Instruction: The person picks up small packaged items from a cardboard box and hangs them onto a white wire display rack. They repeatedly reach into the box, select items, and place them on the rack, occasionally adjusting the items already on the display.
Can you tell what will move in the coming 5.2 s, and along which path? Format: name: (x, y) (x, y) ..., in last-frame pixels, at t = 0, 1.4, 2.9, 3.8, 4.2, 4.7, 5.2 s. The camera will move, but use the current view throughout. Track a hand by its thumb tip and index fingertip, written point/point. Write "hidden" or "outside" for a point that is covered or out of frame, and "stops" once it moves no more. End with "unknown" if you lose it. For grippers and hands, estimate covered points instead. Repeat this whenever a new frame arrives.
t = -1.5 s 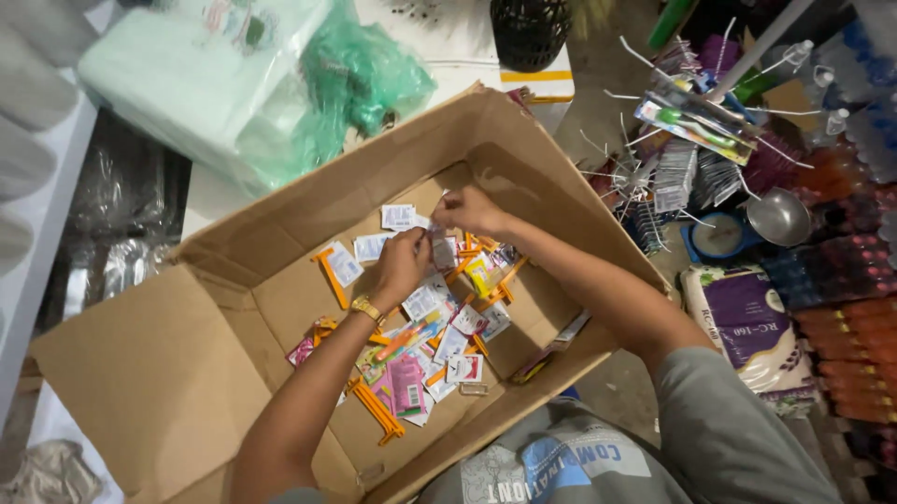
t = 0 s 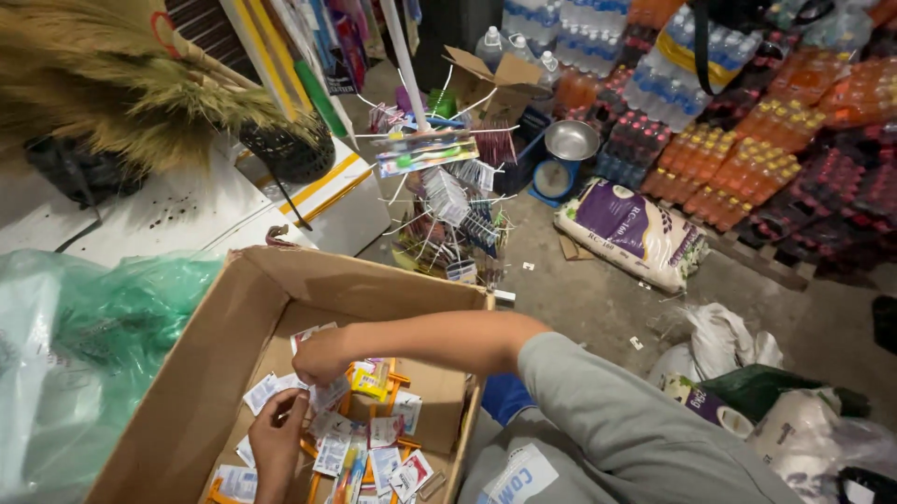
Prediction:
white sachet with blue print: (304, 388) (388, 264) (470, 230) (447, 233) stops
left hand: (303, 396)/(302, 390) (372, 263)/(369, 255) (476, 243)/(463, 217) (426, 237)/(434, 221) (285, 343)/(291, 331) (263, 456)/(270, 443) (311, 436)/(298, 420)
right hand: (319, 389)/(319, 383) (408, 253)/(406, 249) (478, 238)/(477, 221) (470, 202)/(462, 197) (292, 345)/(278, 331) (315, 392)/(310, 395) (333, 380)/(328, 383)

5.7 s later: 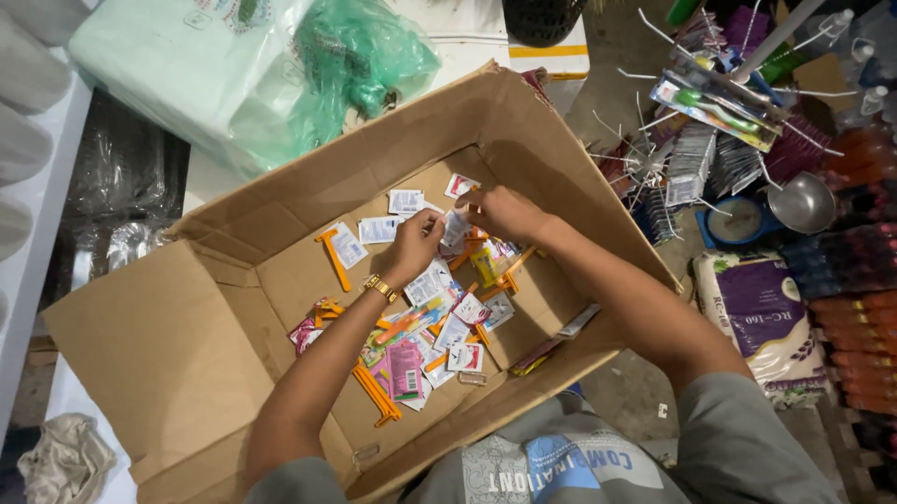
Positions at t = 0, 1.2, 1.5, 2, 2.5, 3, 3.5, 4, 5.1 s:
white and blue sachet: (453, 228) (456, 218) (456, 216) (453, 210) (447, 203) (558, 156) (700, 191) (671, 195) (665, 195)
left hand: (444, 220)/(444, 222) (448, 210)/(445, 211) (446, 207)/(446, 209) (442, 201)/(446, 206) (457, 205)/(470, 195) (566, 137)/(573, 132) (730, 190)/(736, 180) (697, 206)/(710, 187) (681, 214)/(690, 182)
right hand: (469, 220)/(460, 205) (462, 204)/(461, 201) (462, 200)/(462, 196) (470, 180)/(466, 177) (470, 200)/(465, 194) (611, 173)/(610, 154) (757, 211)/(764, 202) (719, 210)/(721, 198) (708, 208)/(718, 191)

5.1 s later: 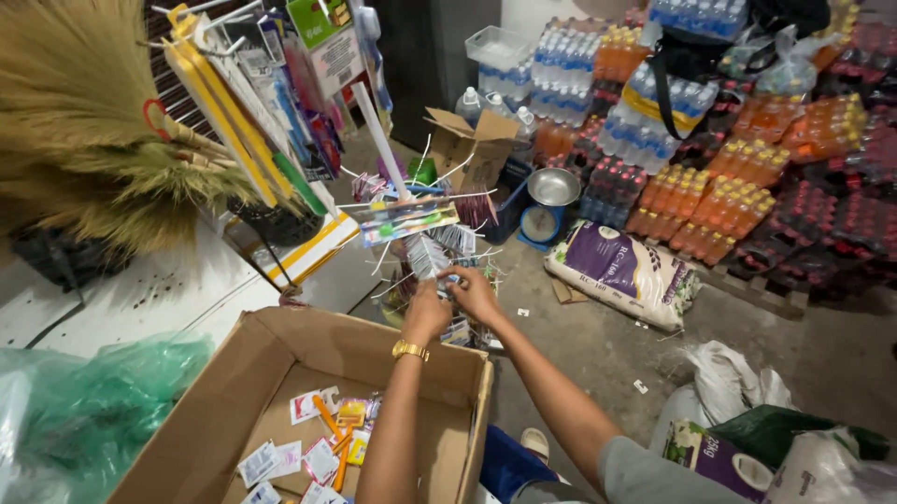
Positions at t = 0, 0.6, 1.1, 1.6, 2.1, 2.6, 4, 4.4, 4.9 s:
white and blue sachet: (448, 283) (438, 281) (428, 274) stops
left hand: (444, 300)/(430, 278) (429, 289)/(430, 277) (331, 349)/(330, 334) outside/(249, 495) outside outside outside outside outside
right hand: (446, 287)/(439, 275) (448, 287)/(436, 272) (344, 334)/(331, 326) (316, 414)/(320, 410) (354, 419)/(358, 413) (350, 428)/(337, 426) outside/(322, 489) outside/(322, 501) outside/(315, 499)

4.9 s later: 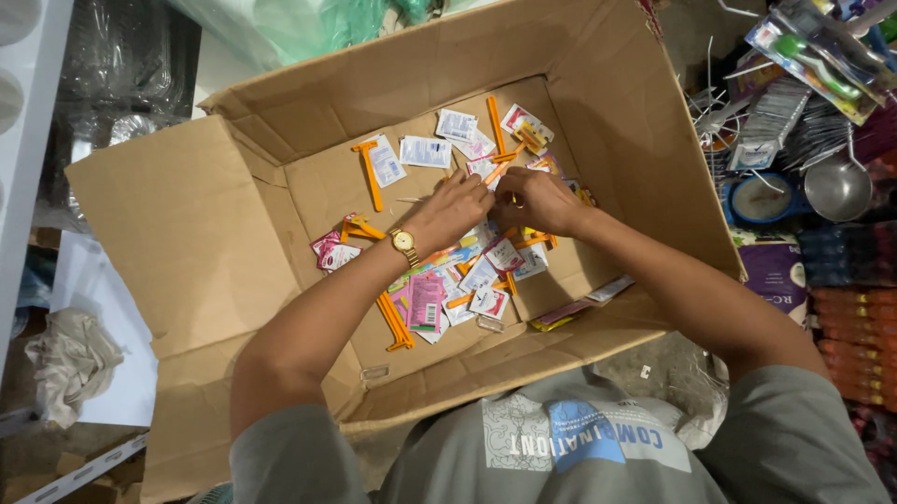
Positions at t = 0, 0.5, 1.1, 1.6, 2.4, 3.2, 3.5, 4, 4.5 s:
pink and white sachet: hidden hidden hidden hidden (496, 207) (492, 184) (490, 181) (495, 180) (528, 164)
left hand: (472, 210)/(481, 203) (471, 211)/(481, 203) (467, 214)/(479, 207) (470, 211)/(481, 206) (485, 208)/(486, 201) (476, 176)/(481, 175) (481, 179)/(487, 180) (493, 206)/(486, 196) (523, 169)/(519, 162)
right hand: (503, 214)/(505, 200) (507, 212)/(506, 200) (504, 211)/(502, 197) (503, 213)/(502, 198) (512, 210)/(503, 199) (512, 186)/(513, 176) (503, 195)/(508, 180) (519, 200)/(501, 165) (543, 178)/(546, 169)

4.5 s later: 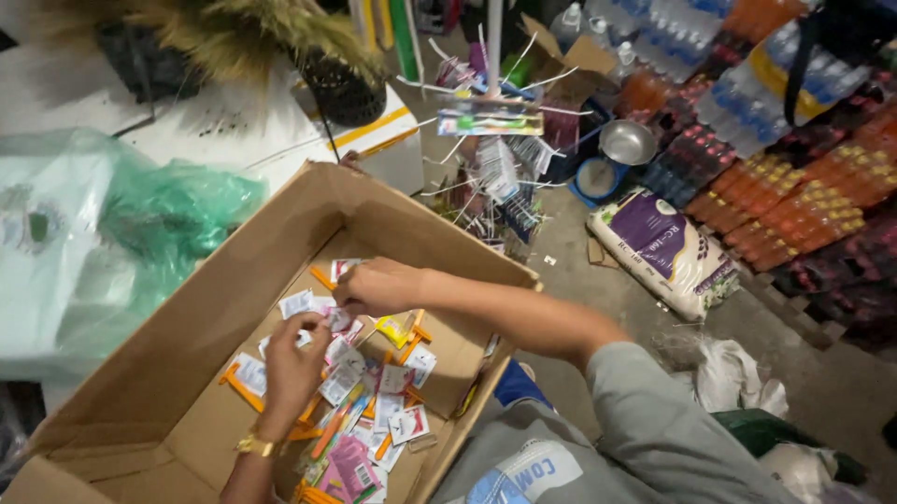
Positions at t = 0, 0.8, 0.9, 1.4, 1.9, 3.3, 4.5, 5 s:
pink and white sachet: (331, 316) (554, 217) (574, 222) (589, 251) (577, 255) (527, 199) (516, 175) (501, 148)
left hand: (328, 324)/(324, 320) (561, 209)/(558, 202) (574, 198)/(576, 183) (562, 188)/(569, 160) (535, 193)/(542, 177) (535, 187)/(523, 156) (518, 189)/(510, 165) (502, 146)/(511, 136)
right hand: (349, 317)/(349, 308) (577, 219)/(581, 209) (595, 228)/(599, 220) (611, 249)/(612, 245) (597, 253)/(597, 248) (531, 207)/(530, 188) (520, 174)/(517, 148) (542, 173)/(532, 162)

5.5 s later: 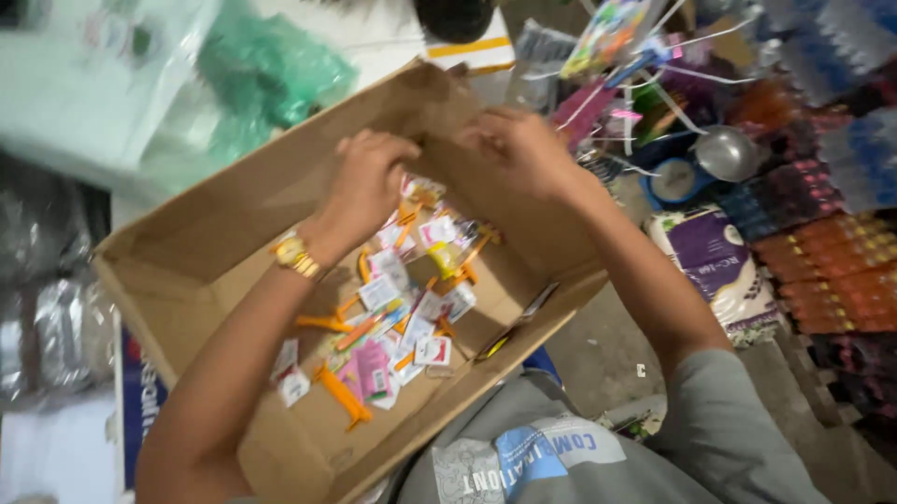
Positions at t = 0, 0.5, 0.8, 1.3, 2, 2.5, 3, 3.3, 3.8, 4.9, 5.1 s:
pink and white sachet: (384, 248) (384, 248) (384, 248) (384, 244) (381, 241) (402, 244) (398, 255) (398, 255) (394, 244) (626, 161) (623, 168)
left hand: (398, 169)/(415, 157) (324, 273)/(329, 266) (332, 273)/(341, 265) (368, 267)/(365, 266) (359, 240)/(358, 241) (357, 234)/(367, 231) (370, 243)/(374, 239) (367, 240)/(373, 236) (379, 235)/(379, 232) (653, 123)/(654, 133) (654, 134)/(655, 135)
right hand: (485, 145)/(473, 132) (372, 247)/(373, 245) (407, 243)/(407, 246) (408, 247)/(404, 247) (394, 241)/(373, 229) (380, 238)/(373, 230) (379, 248)/(380, 240) (380, 245)/(378, 240) (387, 236)/(388, 230) (678, 161)/(671, 157) (663, 166)/(661, 163)

